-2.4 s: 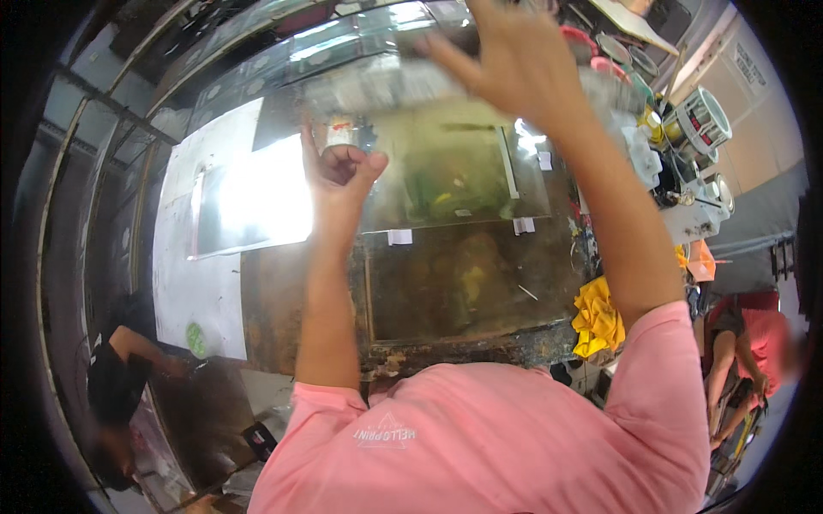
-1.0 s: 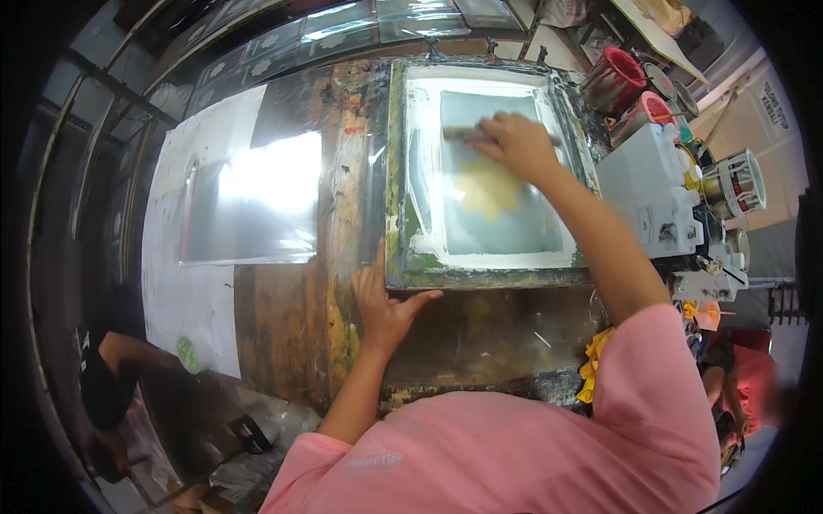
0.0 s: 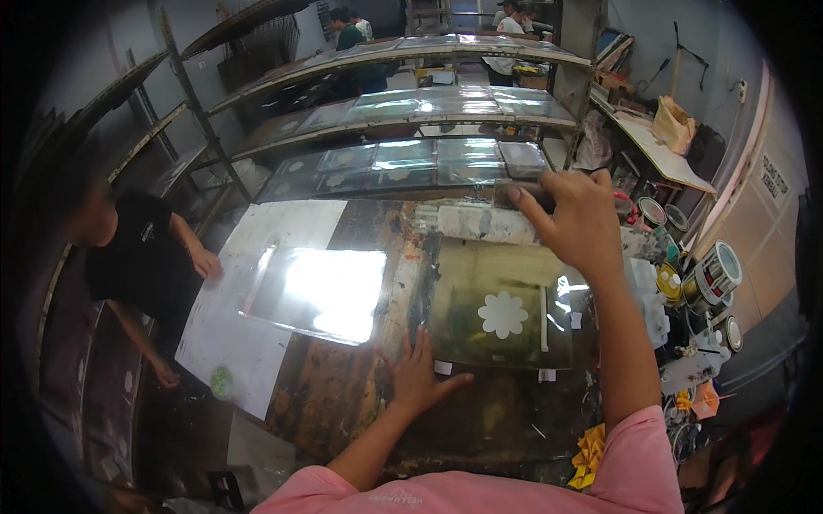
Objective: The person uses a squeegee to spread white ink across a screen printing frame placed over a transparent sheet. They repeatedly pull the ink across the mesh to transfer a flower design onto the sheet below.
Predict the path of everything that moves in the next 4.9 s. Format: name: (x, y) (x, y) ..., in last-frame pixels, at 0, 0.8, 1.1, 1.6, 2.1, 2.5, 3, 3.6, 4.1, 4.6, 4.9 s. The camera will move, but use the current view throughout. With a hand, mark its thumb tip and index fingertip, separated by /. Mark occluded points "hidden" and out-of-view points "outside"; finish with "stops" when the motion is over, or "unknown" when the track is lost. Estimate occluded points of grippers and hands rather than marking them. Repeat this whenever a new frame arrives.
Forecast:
wooden squeegee: (540, 195) (524, 198) (515, 177) (531, 181) (540, 190) (537, 221) (532, 258) (525, 299) (506, 330) (507, 218) (512, 267)
screen printing frame: (521, 225) (483, 231) (479, 209) (522, 213) (536, 216) (537, 215) (528, 224) (502, 292) stops
transparent plastic sheet: (502, 308) (283, 291) (276, 267) (276, 267) (276, 267) (276, 267) hidden hidden hidden hidden hidden
transparent plastic sheet: (316, 293) (316, 293) (316, 287) (371, 298) (490, 308) (494, 314) (497, 312) (488, 356) stops
left hand: (464, 370)/(426, 331) (244, 300)/(231, 289) (363, 324)/(363, 305) (464, 337)/(440, 306) (542, 382)/(530, 325) (547, 377)/(536, 324) (546, 379)/(536, 330) (459, 329)/(439, 301) (454, 372)/(426, 325) stops
right hand: (520, 194)/(552, 200) (511, 202)/(543, 196) (504, 190)/(527, 165) (512, 180)/(548, 200) (516, 184)/(548, 194) (522, 166)/(551, 175) (516, 176)/(545, 189) (501, 303)/(520, 274) (490, 342)/(496, 327) (489, 221)/(497, 212) (493, 272)/(503, 265)

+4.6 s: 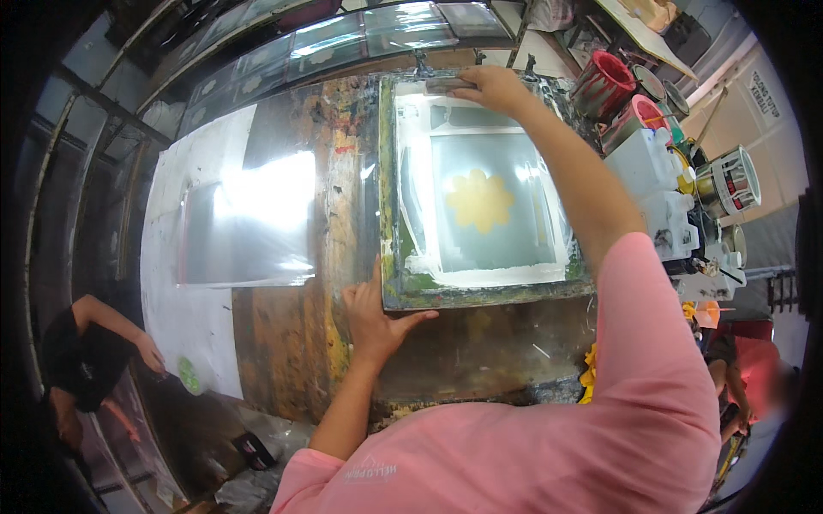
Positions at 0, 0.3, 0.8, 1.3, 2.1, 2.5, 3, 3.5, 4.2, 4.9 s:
wooden squeegee: (473, 87) (490, 157) (534, 268) (541, 202) (532, 35) (526, 5) (571, 67) (565, 138) (551, 213) (488, 162)
screen printing frame: (484, 193) (487, 195) (519, 236) (538, 60) (448, 113) (454, 72) (533, 132) (565, 98) (531, 232) (481, 192)
transparent plastic sheet: (487, 367) (487, 367) (487, 367) (492, 220) (201, 264) (175, 274) (175, 274) hidden hidden hidden
transparent plastic sheet: (247, 224) (247, 224) (247, 224) (247, 224) (247, 224) (247, 234) (437, 222) (473, 219) (478, 345) (478, 345)
left hand: (435, 317)/(377, 254) (437, 317)/(378, 262) (426, 314)/(351, 244) (453, 275)/(405, 232) (189, 273)/(172, 260) (270, 257)/(270, 240) (511, 328)/(482, 251) (545, 322)/(527, 252) (424, 309)/(369, 211) (436, 314)/(383, 259)
right hand: (448, 95)/(457, 81) (464, 168)/(476, 154) (506, 285)/(540, 254) outside/(569, 12) (515, 36)/(568, 39) (503, 9)/(547, 10) (524, 65)/(585, 77) outside/(564, 18) (508, 212)/(544, 134) (460, 179)/(471, 161)

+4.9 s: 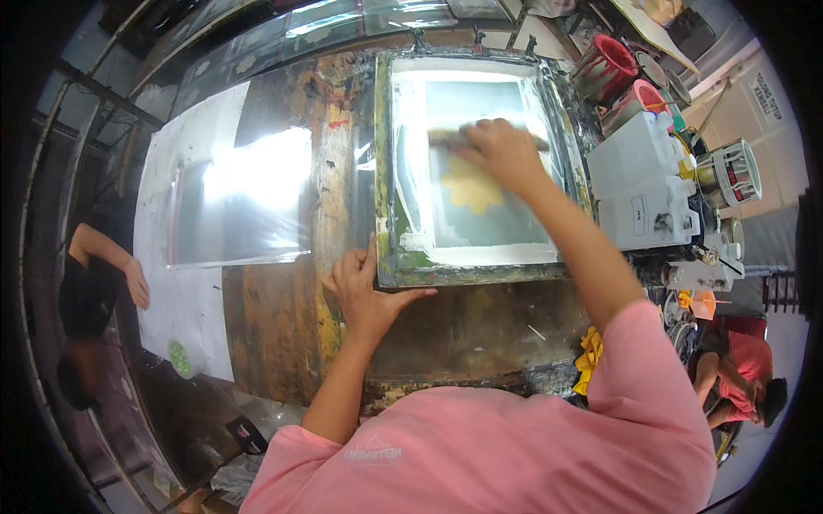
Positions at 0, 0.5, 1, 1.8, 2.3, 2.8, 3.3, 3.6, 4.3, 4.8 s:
wooden squeegee: (486, 140) (478, 92) (521, 270) outside (525, 42) outside hidden hidden hidden (497, 281)
screen printing frame: (478, 170) (475, 163) (486, 214) (469, 23) (434, 111) (458, 26) (542, 83) (559, 76) (517, 91) (481, 189)
transparent plastic sheet: (477, 326) (477, 326) (477, 326) (367, 204) (172, 282) (139, 383) (139, 383) (139, 383) hidden hidden
transparent plastic sheet: (240, 202) (240, 202) (240, 202) (240, 202) (240, 202) (229, 217) (440, 191) (463, 202) (479, 246) (479, 246)
left hand: (430, 296)/(375, 238) (427, 299)/(364, 240) (412, 317)/(348, 235) (287, 226)/(269, 202) (195, 263)/(180, 246) (289, 228)/(288, 202) (520, 308)/(495, 229) (532, 312)/(514, 235) (496, 255)/(436, 186) (427, 308)/(377, 259)
right hand: (457, 156)/(469, 139) (453, 98)/(468, 88) (490, 286)/(527, 256) outside (477, 23)/(580, 39) outside (503, 0)/(564, 35) outside/(565, 13) (496, 3)/(569, 14) (475, 298)/(484, 275)

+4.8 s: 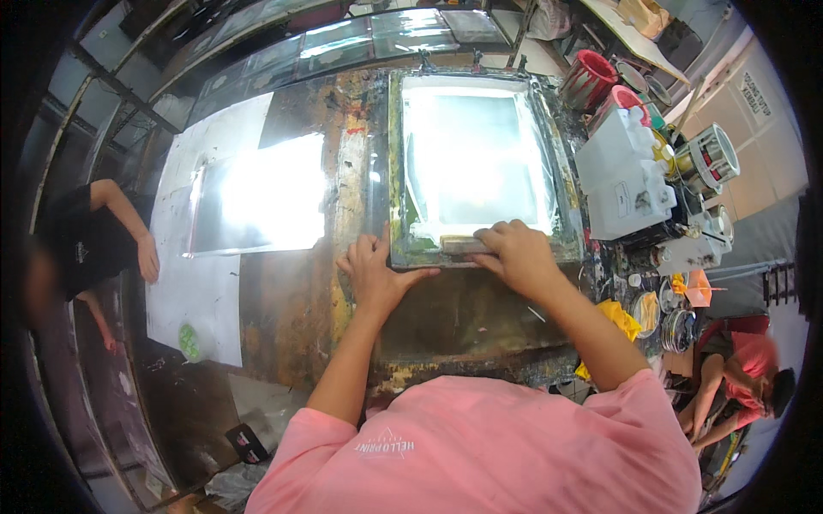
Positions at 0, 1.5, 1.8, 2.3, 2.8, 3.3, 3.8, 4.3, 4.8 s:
wooden squeegee: (495, 244) (530, 145) (507, 12) outside (495, 23) outside (529, 19) hidden hidden
screen printing frame: (478, 170) (491, 141) (494, 55) (461, 20) (439, 69) (464, 36) (518, 63) (525, 57) (497, 73)
transparent plastic sheet: (477, 204) (477, 204) (474, 175) (366, 174) (174, 221) (174, 221) (174, 221) hidden hidden
transparent plastic sheet: (257, 199) (257, 199) (257, 199) (257, 199) (257, 199) (302, 190) (454, 178) (468, 189) (468, 189)
left hand: (433, 275)/(389, 231) (428, 223)/(361, 163) (440, 265)/(392, 216) (284, 210)/(273, 197) (262, 239)/(257, 218) (390, 207)/(358, 178) (549, 266)/(518, 202) (558, 262)/(534, 199) (551, 273)/(531, 211)
right hand: (476, 259)/(483, 240) (489, 149)/(518, 131) (485, 7)/(517, 18) outside (467, 13)/(518, 18) outside/(523, 13) (488, 4)/(524, 31) outside/(532, 11) outside/(531, 19)

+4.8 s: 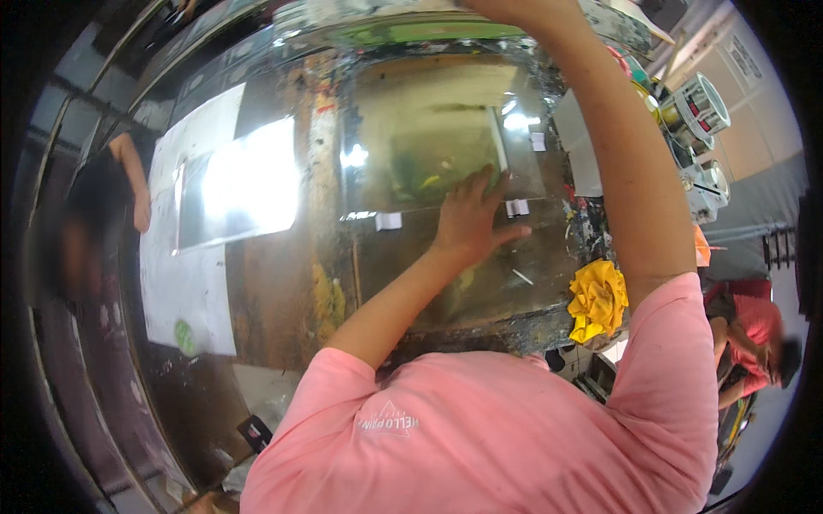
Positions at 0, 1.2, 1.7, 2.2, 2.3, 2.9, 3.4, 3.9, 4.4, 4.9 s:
wooden squeegee: hidden (440, 53) (465, 191) outside outside outside outside hidden hidden hidden
screen printing frame: (431, 26) (441, 116) (443, 139) (425, 24) (421, 1) (367, 7) (377, 12) outside (452, 15) (449, 10)
transparent plastic sheet: (437, 154) hidden hidden (435, 141) (434, 133) (235, 192) (173, 194) (173, 194) (173, 194) hidden
transparent plastic sheet: (238, 188) (238, 188) (238, 188) (238, 188) (238, 188) (238, 188) (230, 196) (318, 166) (438, 150) (444, 142)
left hand: (529, 234)/(502, 170) (406, 230)/(353, 180) (399, 233)/(348, 193) (414, 229)/(353, 183) (417, 220)/(366, 177) (199, 226)/(186, 214) (271, 214)/(265, 196) (414, 220)/(373, 168) (519, 246)/(490, 180) (519, 236)/(495, 178)
right hand: outside (418, 64)/(431, 56) (443, 206)/(462, 187) outside outside outside outside outside outside outside

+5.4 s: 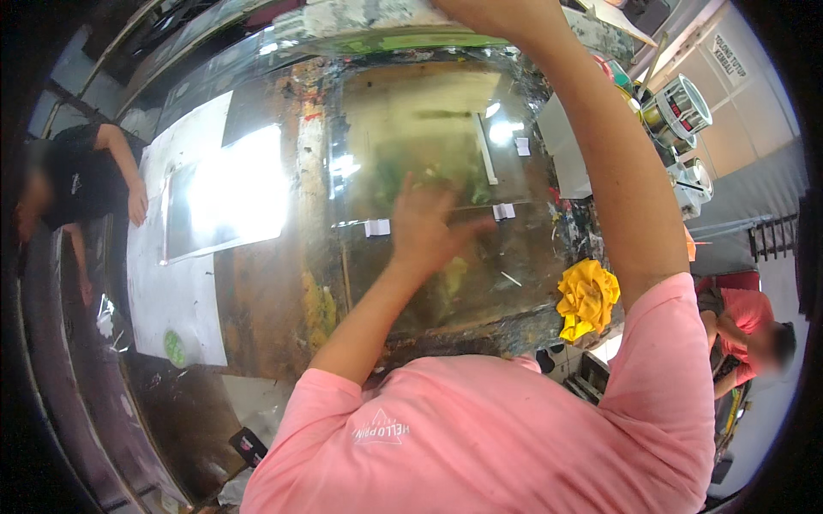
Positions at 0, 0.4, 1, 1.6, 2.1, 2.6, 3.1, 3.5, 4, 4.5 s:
wooden squeegee: hidden (461, 185) (432, 87) (449, 179) (457, 38) outside outside outside outside hidden
screen printing frame: (424, 28) (436, 142) (431, 128) (429, 132) (457, 79) outside (374, 28) (353, 32) (410, 8) (447, 17)
transparent plastic sheet: (424, 157) (424, 157) (424, 157) (424, 157) (424, 157) (400, 126) (181, 205) (154, 163) stops
transparent plastic sheet: (224, 195) (224, 195) (224, 195) (224, 195) (224, 195) (224, 195) (224, 195) (224, 195) (224, 200) (411, 152)
left hand: (479, 224)/(453, 184) (398, 242)/(348, 199) (394, 243)/(347, 197) (393, 240)/(337, 196) (401, 193)/(322, 148) (312, 160)/(302, 142) (161, 224)/(151, 216) (265, 226)/(253, 214) (278, 196)/(268, 176) (498, 231)/(463, 166)
right hand: outside (433, 206)/(449, 189) (406, 96)/(420, 88) (422, 186)/(438, 168) (418, 42)/(450, 29) outside outside outside outside outside

